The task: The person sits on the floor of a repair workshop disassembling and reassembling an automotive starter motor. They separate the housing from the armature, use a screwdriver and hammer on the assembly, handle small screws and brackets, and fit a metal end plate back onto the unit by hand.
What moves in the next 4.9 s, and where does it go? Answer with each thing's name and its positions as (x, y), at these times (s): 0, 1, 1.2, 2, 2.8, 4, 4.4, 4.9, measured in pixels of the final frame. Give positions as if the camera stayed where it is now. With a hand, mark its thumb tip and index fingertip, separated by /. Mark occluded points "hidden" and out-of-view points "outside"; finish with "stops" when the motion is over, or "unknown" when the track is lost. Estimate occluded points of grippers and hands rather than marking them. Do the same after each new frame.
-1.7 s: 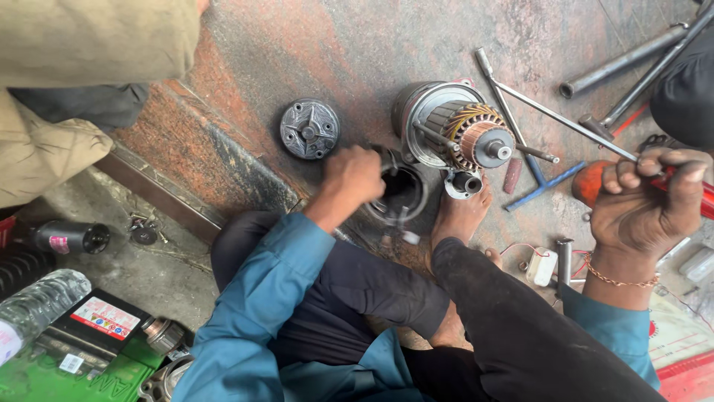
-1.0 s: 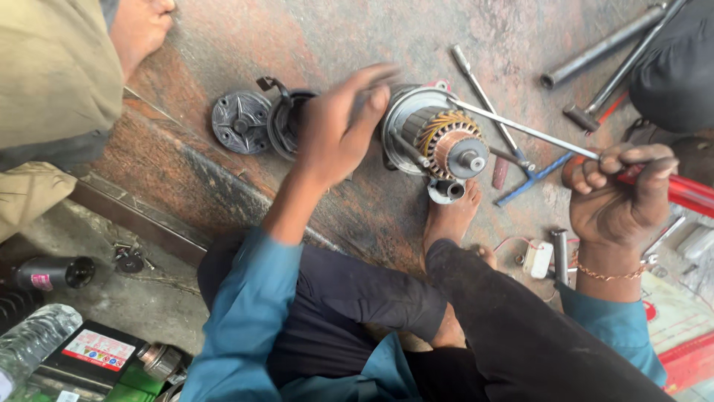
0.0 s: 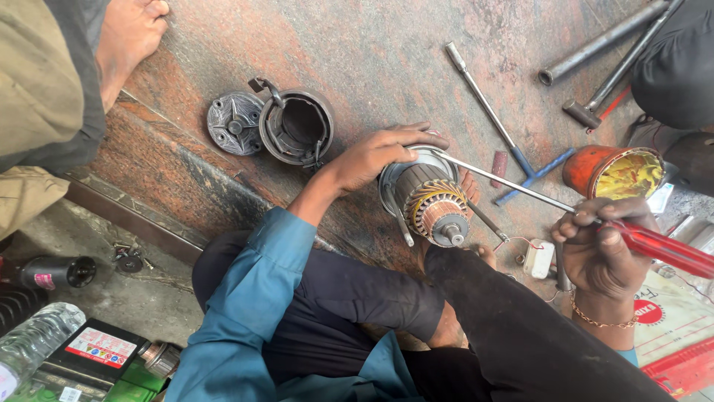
long red-handled screwdriver: (586, 214) (582, 207) (596, 223) (574, 191) (589, 141) (617, 219) (606, 205) (594, 196)
right hand: (618, 235)/(607, 229) (610, 227)/(603, 227) (629, 235)/(619, 240) (613, 196)/(604, 197) (596, 131)/(587, 143) (629, 228)/(608, 225) (646, 219)/(609, 218) (637, 211)/(602, 212)

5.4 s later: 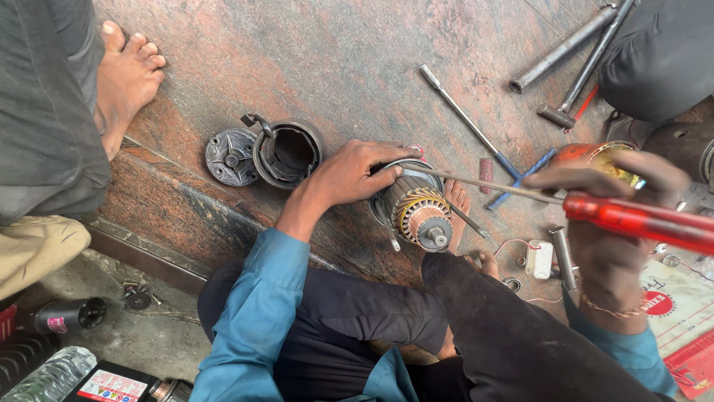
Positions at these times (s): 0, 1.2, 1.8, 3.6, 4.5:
long red-handled screwdriver: (563, 202) (559, 186) (587, 256) (429, 122) (313, 127)
left hand: (397, 174)/(417, 150) (399, 169)/(417, 151) (400, 166)/(415, 151) (374, 179)/(390, 156) (373, 181)/(389, 154)
right hand: (621, 222)/(598, 168) (669, 213)/(669, 228) outside/(696, 311) (509, 27)/(526, 55) (343, 84)/(385, 85)

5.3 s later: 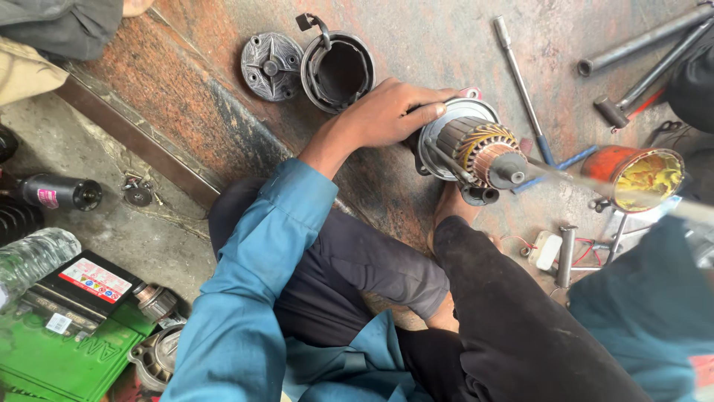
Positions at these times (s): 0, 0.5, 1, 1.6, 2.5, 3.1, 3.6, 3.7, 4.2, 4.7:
long red-handled screwdriver: (625, 195) (534, 282) (508, 293) (474, 323) (524, 335) (645, 306) (664, 221) (659, 226) (660, 172) (650, 151)
left hand: (438, 110)/(459, 92) (445, 111)/(455, 92) (449, 110)/(454, 96) (454, 104)/(450, 100) (453, 107)/(454, 97) (457, 104)/(458, 95) (483, 96)/(470, 92) (477, 94)/(471, 93) (477, 81)/(479, 97) (481, 95)/(481, 97)
right hand: (683, 222)/(674, 228) outside outside outside outside outside outside outside outside outside

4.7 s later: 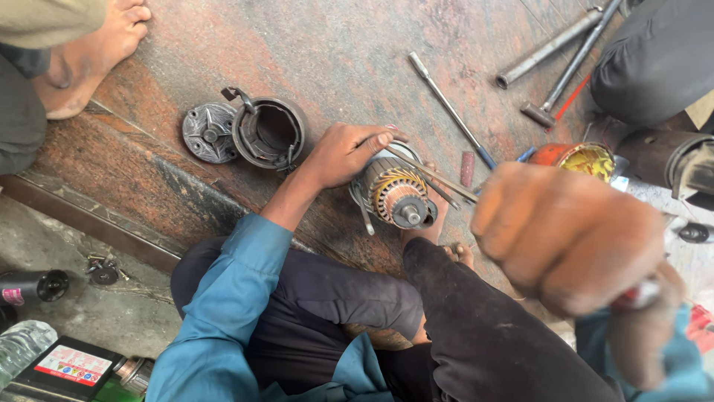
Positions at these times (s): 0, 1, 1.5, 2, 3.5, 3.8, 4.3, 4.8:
starter motor body with copper armature: (393, 189) (395, 186) (402, 181) (405, 179) (406, 175) (403, 174) (400, 174) (405, 183)
long red-handled screwdriver: (474, 199) (553, 293) (554, 322) (544, 347) (537, 375) outside outside (547, 295)
left hand: (390, 136)/(397, 134) (392, 143)/(389, 140) (370, 154)/(371, 143) (365, 162)/(366, 146) (367, 162)/(368, 150) (368, 162)/(367, 153) (367, 162)/(378, 142) (385, 160)/(390, 144)
right hand: (648, 318)/(586, 294) outside/(628, 379) outside/(573, 384) outside/(596, 391) outside/(578, 369) outside outside outside/(572, 370)

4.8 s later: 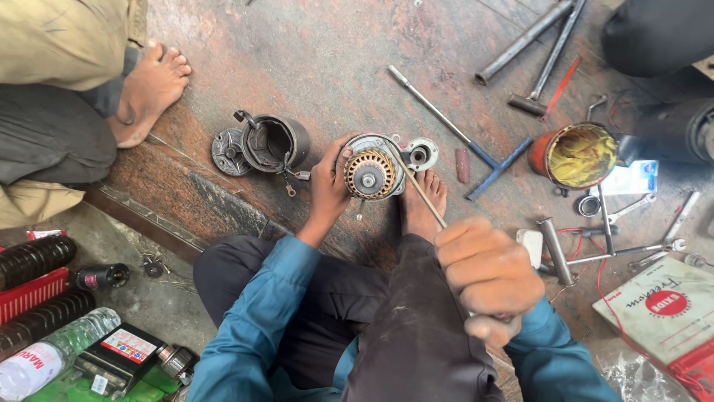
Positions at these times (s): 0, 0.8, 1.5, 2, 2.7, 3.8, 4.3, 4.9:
long red-handled screwdriver: (441, 221) (436, 270) (445, 228) (448, 209) (504, 141) (459, 136) (498, 209) (464, 250)
left hand: (348, 147)/(357, 136) (342, 146)/(349, 140) (346, 147)/(354, 137) (352, 144)/(357, 133) (364, 139)/(364, 133) (372, 136)/(369, 130) stops
right hand: (482, 331)/(482, 298) (460, 368)/(465, 355) (470, 327)/(474, 305) (489, 309)/(492, 283) (634, 131)/(600, 154) (471, 162)/(481, 173) (539, 245)/(515, 246) (480, 297)/(489, 298)

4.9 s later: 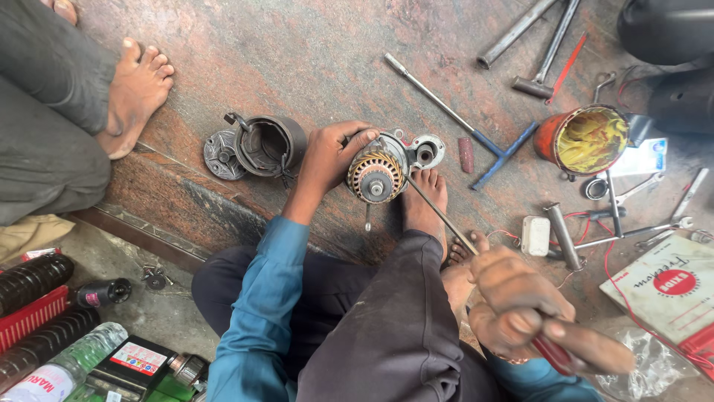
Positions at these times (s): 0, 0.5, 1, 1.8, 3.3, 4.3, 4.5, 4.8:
dark cylindrical motor housing with wire leads: (270, 146) (270, 146) (270, 146) (270, 146) (270, 146) (274, 142) (272, 143) (274, 129)
long red-handled screwdriver: (482, 259) (456, 245) (453, 276) (441, 297) hidden hidden hidden hidden
small dark piece of sandpaper: hidden hidden hidden hidden hidden hidden (522, 194) (492, 152)
left hand: (374, 133)/(373, 128) (373, 133)/(376, 126) (373, 134)/(374, 127) (371, 134)/(372, 126) (415, 307)/(399, 296) (277, 182)/(257, 111) (277, 180)/(263, 113) (291, 163)/(268, 108)
right hand: (503, 310)/(510, 308) (472, 313)/(469, 288) (435, 333)/(491, 345) (416, 349)/(443, 351) (471, 249)/(483, 242) (422, 193)/(427, 182) (509, 197)/(511, 191) (465, 143)/(465, 145)

